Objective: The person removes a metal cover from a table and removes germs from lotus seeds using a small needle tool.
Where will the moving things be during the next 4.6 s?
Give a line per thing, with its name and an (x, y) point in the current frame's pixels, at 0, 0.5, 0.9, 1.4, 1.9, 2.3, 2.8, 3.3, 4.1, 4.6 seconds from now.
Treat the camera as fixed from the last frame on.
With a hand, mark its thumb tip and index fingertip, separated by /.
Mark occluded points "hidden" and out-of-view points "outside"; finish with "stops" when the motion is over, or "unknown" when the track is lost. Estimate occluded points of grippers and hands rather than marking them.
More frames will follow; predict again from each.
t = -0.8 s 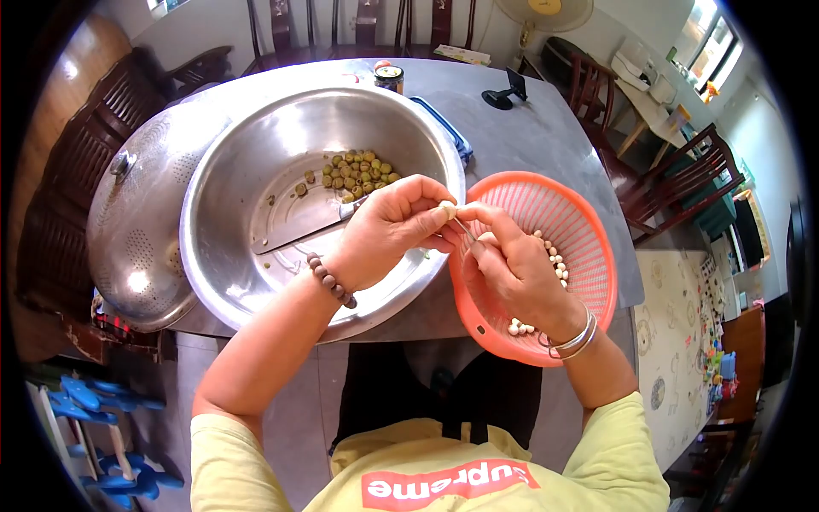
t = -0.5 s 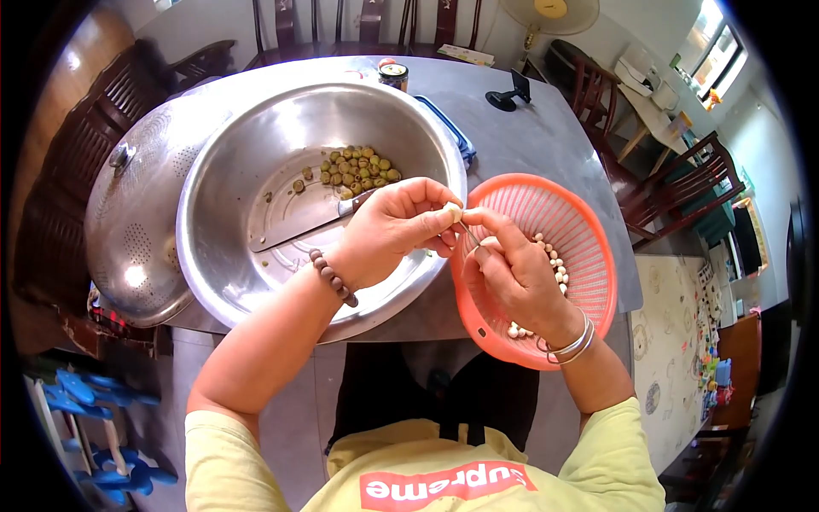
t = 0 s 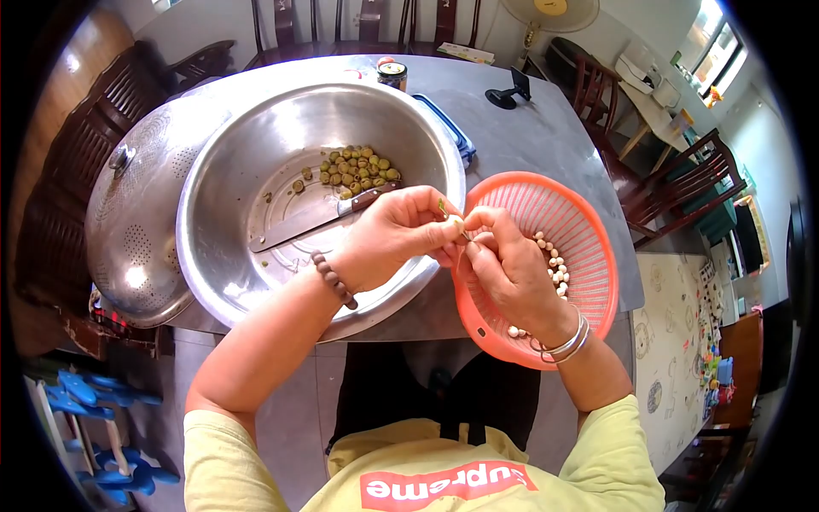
small metal needle tool: (468, 237) (466, 231) (469, 222) (456, 223) (461, 220) (459, 220) (456, 221) (459, 223) (458, 231) (458, 233)
peeled white lotus seed: (456, 223) (454, 218) (456, 209) (435, 202) (435, 192) (437, 194) (433, 195) (439, 201) (439, 210) (442, 214)
left hand: (451, 219)/(456, 217) (432, 190)/(443, 196) (432, 191)/(443, 196) (433, 201)/(443, 193) (425, 187)/(445, 187) (424, 190)/(442, 192) (426, 192)/(441, 189) (433, 201)/(447, 192) (439, 216)/(449, 206) (439, 219)/(450, 210)
right hand: (476, 248)/(466, 225) (474, 239)/(471, 217) (472, 235)/(471, 210) (467, 240)/(451, 206) (483, 245)/(456, 199) (477, 242)/(451, 198) (475, 244)/(447, 200) (480, 247)/(456, 199) (472, 253)/(453, 215) (466, 247)/(457, 214)

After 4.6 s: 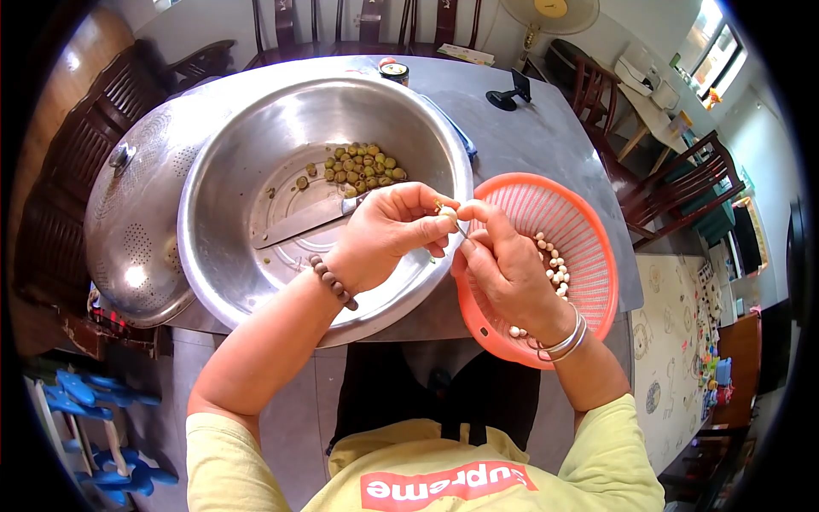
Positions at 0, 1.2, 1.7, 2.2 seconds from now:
peeled white lotus seed: (448, 214) (445, 213) (441, 208) (438, 197)
left hand: (445, 219)/(456, 210) (443, 218)/(452, 206) (420, 179)/(438, 191) (433, 195)/(442, 194)
right hand: (471, 246)/(462, 214) (478, 247)/(458, 216) (474, 243)/(456, 208) (476, 242)/(453, 200)

